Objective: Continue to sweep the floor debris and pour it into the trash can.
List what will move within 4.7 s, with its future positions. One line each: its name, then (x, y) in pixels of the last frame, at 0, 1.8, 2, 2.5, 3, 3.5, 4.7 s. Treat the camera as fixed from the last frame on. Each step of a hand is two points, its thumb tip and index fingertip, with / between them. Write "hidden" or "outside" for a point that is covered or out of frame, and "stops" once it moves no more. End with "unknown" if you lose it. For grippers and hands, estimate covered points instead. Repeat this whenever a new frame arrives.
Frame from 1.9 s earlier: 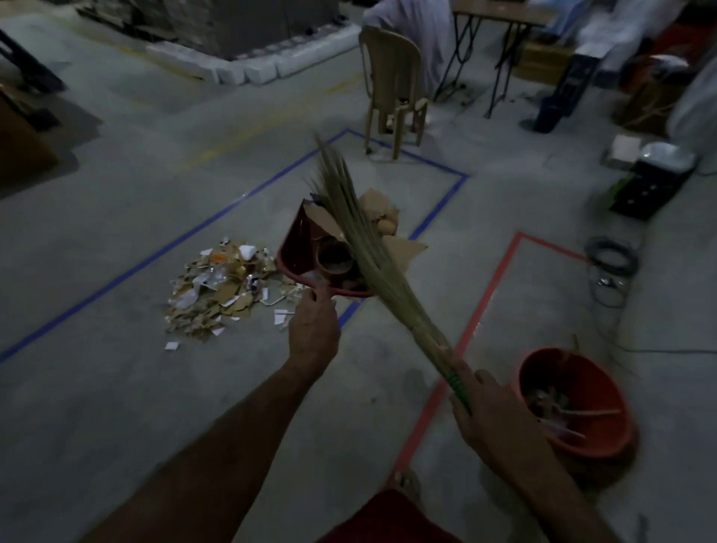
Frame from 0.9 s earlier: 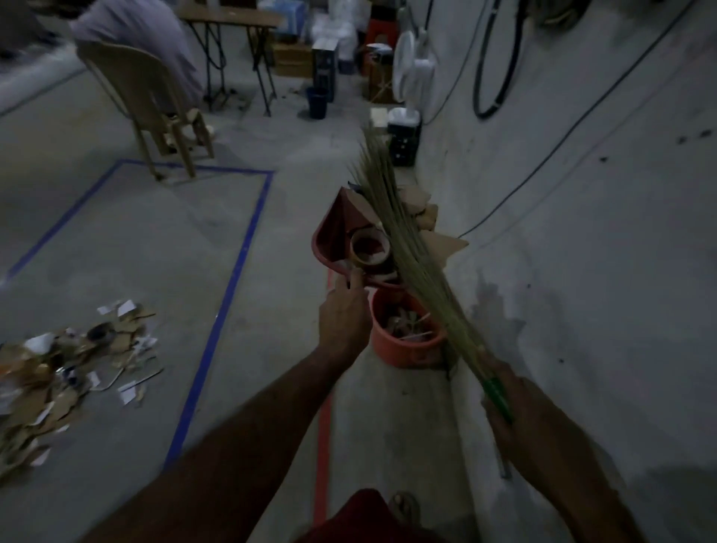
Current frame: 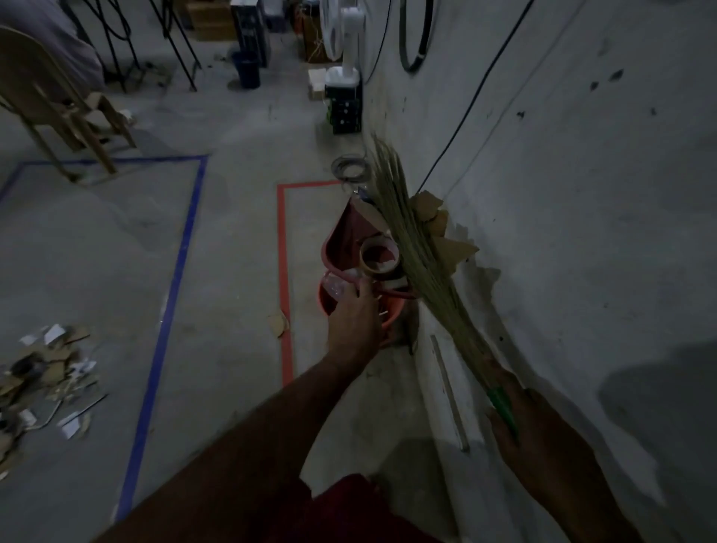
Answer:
red plastic dustpan: (365, 249) hidden (327, 286) (313, 283) (284, 281) (168, 320) outside
grass broom with green handle: (439, 291) hidden (378, 290) (371, 285) (341, 253) (226, 279) outside

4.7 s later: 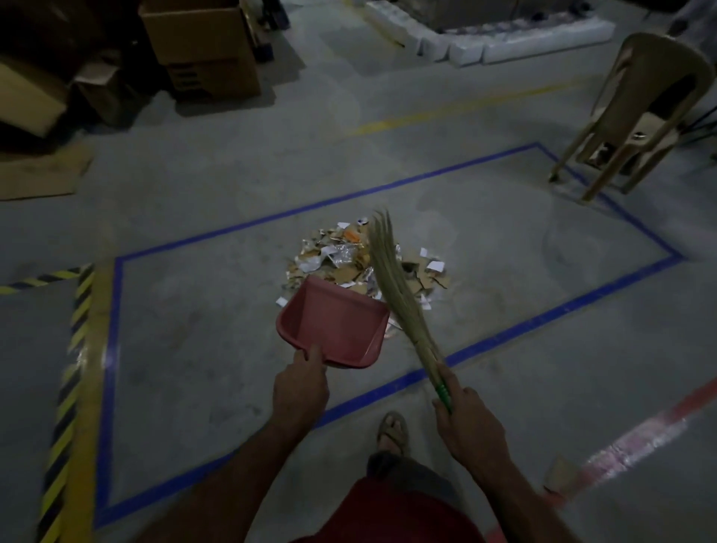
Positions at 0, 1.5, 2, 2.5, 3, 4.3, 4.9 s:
red plastic dustpan: (334, 322) (286, 285) (305, 281) (307, 289) (324, 280) (300, 200) (322, 222)
grass broom with green handle: (406, 308) (325, 272) (355, 267) (370, 261) (351, 279) (324, 211) (341, 254)
left hand: (319, 376)/(317, 363) (278, 300)/(277, 296) (293, 294)/(292, 290) (293, 300)/(294, 295) (319, 291)/(321, 285) (282, 228)/(286, 220) (293, 260)/(301, 248)
right hand: (437, 400)/(447, 361) (343, 294)/(345, 288) (377, 301)/(375, 281) (392, 285)/(389, 274) (376, 303)/(372, 289) (326, 306)/(339, 266) (322, 392)/(349, 340)

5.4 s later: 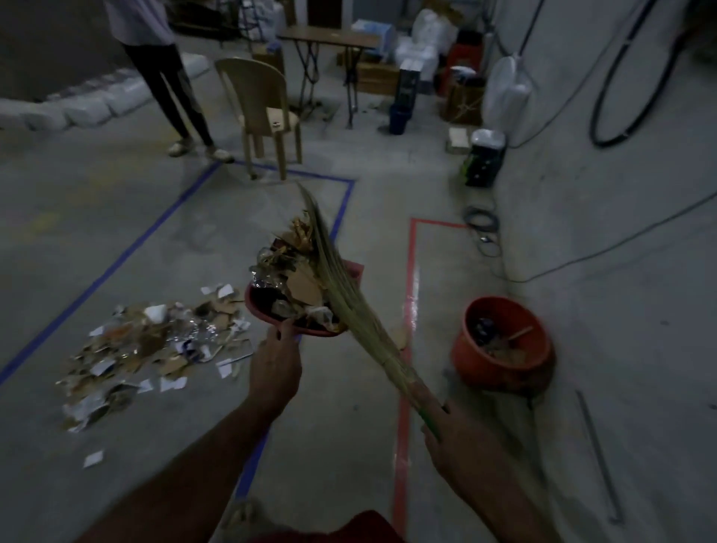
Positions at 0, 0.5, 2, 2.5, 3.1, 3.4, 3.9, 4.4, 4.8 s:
red plastic dustpan: (300, 298) (458, 295) (510, 306) (500, 305) (479, 284) (441, 260) (337, 296) (196, 364) (106, 417)
grass broom with green handle: (356, 313) (520, 323) (571, 329) (553, 329) (547, 280) (492, 250) (387, 259) (257, 298) (175, 334)
left hand: (295, 345)/(293, 329) (446, 329)/(443, 315) (513, 319)/(509, 316) (490, 316)/(490, 312) (466, 313)/(463, 306) (442, 294)/(437, 285) (360, 342)/(351, 332) (222, 416)/(211, 412) (135, 456)/(119, 457)
right hand: (424, 439)/(411, 381) (564, 440)/(568, 389) (612, 384)/(618, 379) (584, 370)/(582, 357) (576, 350)/(580, 324) (540, 319)/(535, 289) (458, 316)/(442, 280) (337, 333)/(320, 304) (259, 347)/(238, 326)

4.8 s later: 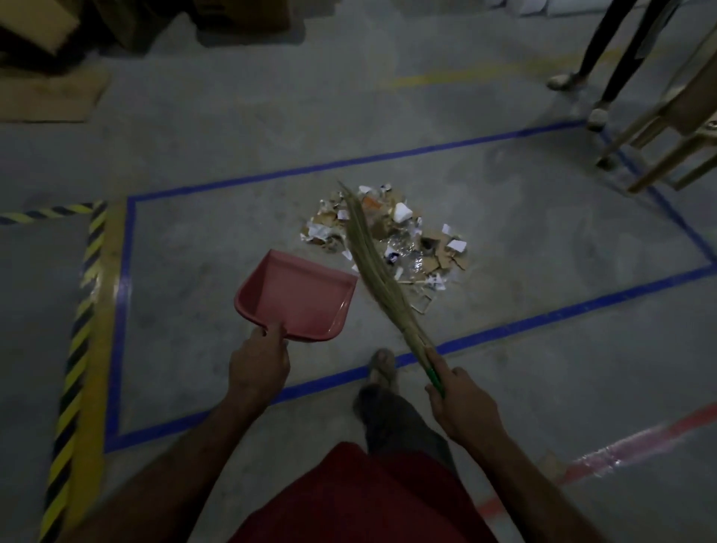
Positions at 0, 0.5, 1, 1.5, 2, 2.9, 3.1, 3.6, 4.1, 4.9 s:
red plastic dustpan: (297, 297) (273, 253) (299, 262) (329, 246) (323, 238) (303, 236) (319, 233) (371, 241) (386, 243) (377, 244)
grass broom with green handle: (388, 291) (325, 257) (368, 264) (413, 305) (385, 247) (364, 240) (380, 244) (434, 238) (440, 247) (421, 256)
pile of cardboard, paper and plastic scraps: (388, 237) (388, 237) (377, 225) (379, 214) (375, 199) (378, 213) (380, 207) (396, 209) (401, 222) (397, 221)
left hand: (282, 345)/(277, 332) (268, 284)/(265, 278) (293, 280)/(290, 274) (315, 260)/(315, 256) (310, 253)/(310, 248) (291, 250)/(290, 246) (305, 246)/(305, 242) (354, 249)/(354, 245) (371, 249)/(372, 246) (362, 253)/(364, 247)
right hand: (428, 384)/(434, 343) (355, 296)/(349, 276) (369, 286)/(375, 278) (434, 330)/(436, 326) (400, 291)/(404, 276) (366, 261)/(374, 257) (386, 273)/(392, 267) (429, 280)/(438, 269) (452, 275)/(453, 264) (436, 299)/(440, 283)

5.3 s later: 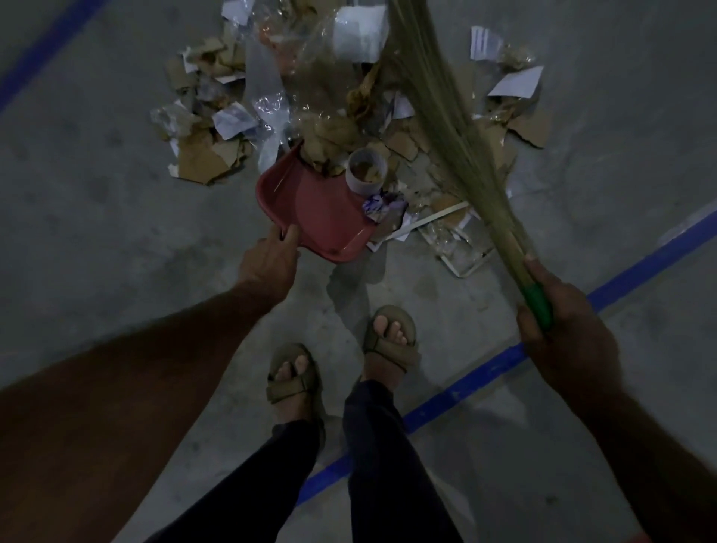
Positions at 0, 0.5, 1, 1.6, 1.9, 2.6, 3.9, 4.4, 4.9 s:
red plastic dustpan: (317, 206) (312, 181) (297, 183) outside hidden hidden hidden outside outside
grass broom with green handle: (473, 168) (417, 135) (388, 223) hidden hidden hidden hidden hidden hidden
pile of cardboard, paper and plastic scraps: (347, 106) (337, 108) (305, 72) (324, 100) stops
left hand: (296, 253)/(291, 235) (297, 228)/(292, 212) (288, 259)/(287, 233) outside unknown
right hand: (522, 309)/(537, 255) (489, 199)/(475, 158) (480, 400)/(474, 326) unknown

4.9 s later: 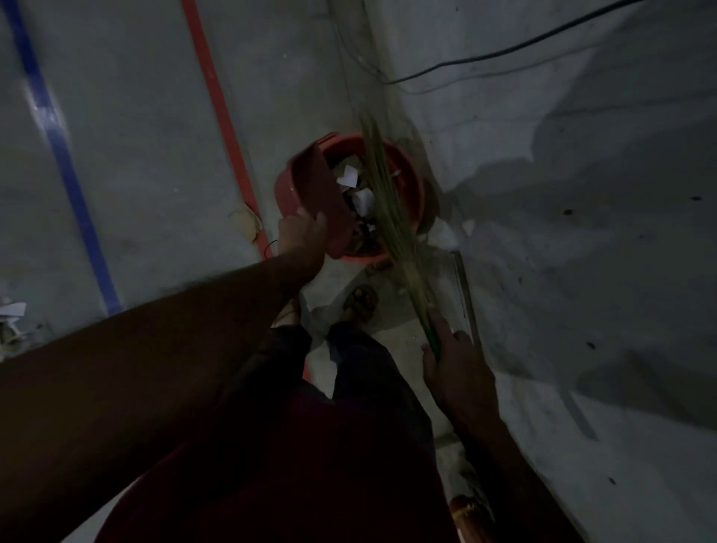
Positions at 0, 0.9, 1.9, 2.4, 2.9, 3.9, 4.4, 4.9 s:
red plastic dustpan: (314, 198) (112, 278) outside outside outside outside outside outside
grass broom with green handle: (399, 241) (185, 250) outside outside outside outside outside outside
pile of cardboard, paper and plastic scraps: (17, 328) (17, 328) (17, 328) (17, 328) (17, 328) outside outside outside
left hand: (316, 230)/(312, 222) (153, 347)/(136, 336) outside outside outside outside outside outside
right hand: (427, 346)/(436, 304) (329, 354)/(303, 308) outside outside outside outside outside outside

